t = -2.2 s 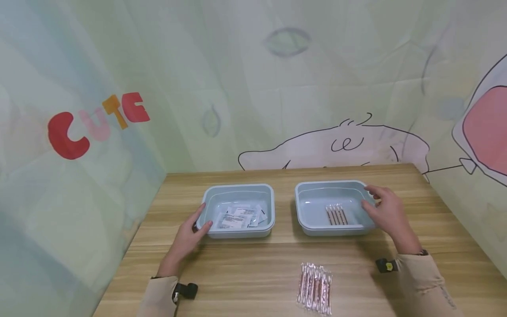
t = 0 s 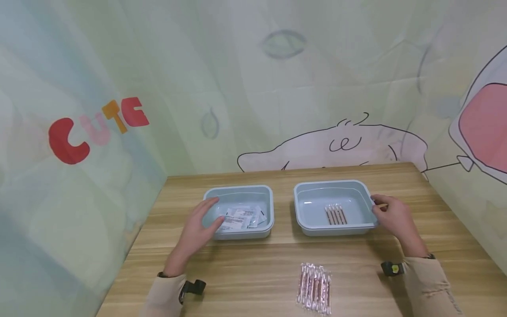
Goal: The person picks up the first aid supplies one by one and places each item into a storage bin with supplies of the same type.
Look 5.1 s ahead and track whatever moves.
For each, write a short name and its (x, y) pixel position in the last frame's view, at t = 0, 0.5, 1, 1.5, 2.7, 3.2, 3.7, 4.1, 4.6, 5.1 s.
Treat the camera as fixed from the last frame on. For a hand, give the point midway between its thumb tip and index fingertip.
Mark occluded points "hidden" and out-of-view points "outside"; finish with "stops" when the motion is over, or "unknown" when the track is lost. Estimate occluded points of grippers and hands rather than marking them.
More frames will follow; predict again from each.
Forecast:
left hand: (214, 207) (247, 213) (275, 228) (294, 257) (303, 271) (303, 275) (304, 279) (300, 284) (298, 278) (299, 273)

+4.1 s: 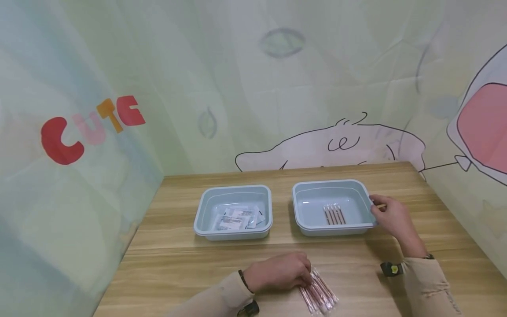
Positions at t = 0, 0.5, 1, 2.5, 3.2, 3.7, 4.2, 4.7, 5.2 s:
strip of wrapped iodine swabs: (320, 291) (318, 286) (317, 285) (321, 265) (325, 261) (323, 250) (323, 247) (324, 242) (323, 236)
left hand: (299, 284) (297, 279) (298, 274) (303, 260) (305, 256) (302, 246) (303, 244) (302, 240) (301, 234)

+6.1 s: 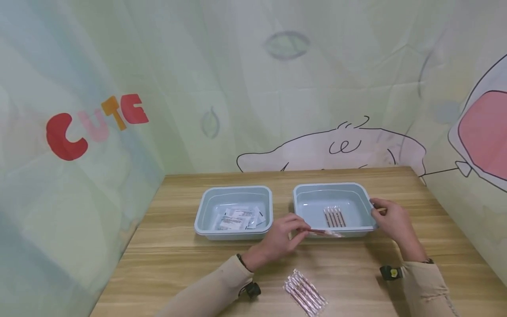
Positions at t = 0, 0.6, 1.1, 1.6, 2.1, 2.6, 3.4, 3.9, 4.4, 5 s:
strip of wrapped iodine swabs: (322, 232) (321, 230) (313, 256) (313, 256) (313, 256) (313, 257) (315, 261) (317, 257) (320, 251) (324, 231)
left hand: (299, 230) (300, 227) (299, 224) (301, 232) (302, 250) (300, 254) (297, 258) (300, 253) (305, 249) (305, 230)

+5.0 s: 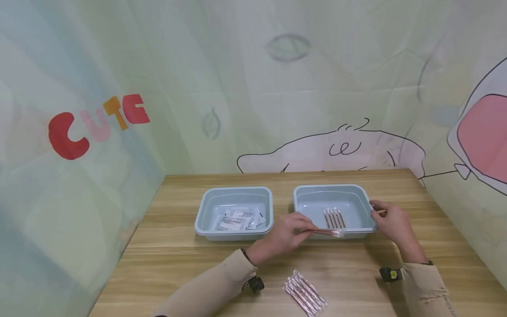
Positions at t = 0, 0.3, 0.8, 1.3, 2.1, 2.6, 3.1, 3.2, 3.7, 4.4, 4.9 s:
strip of wrapped iodine swabs: (324, 232) (320, 225) (323, 221) stops
left hand: (306, 231) (304, 223) (304, 221) (305, 232) (304, 258) (302, 265) (301, 270) (300, 273) (298, 285) (292, 288) (295, 283)

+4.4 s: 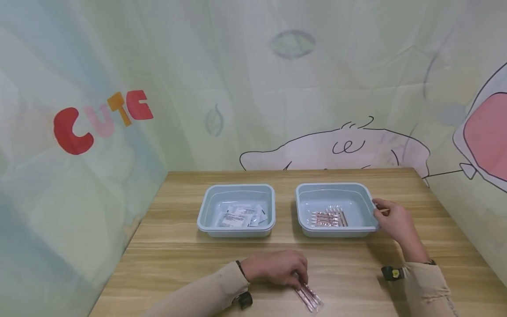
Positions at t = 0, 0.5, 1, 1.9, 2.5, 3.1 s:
strip of wrapped iodine swabs: (307, 294) (310, 290) (316, 275) (319, 244) (316, 227) (312, 221)
left hand: (294, 285) (296, 280) (301, 266) (303, 242) (300, 228) (297, 218)

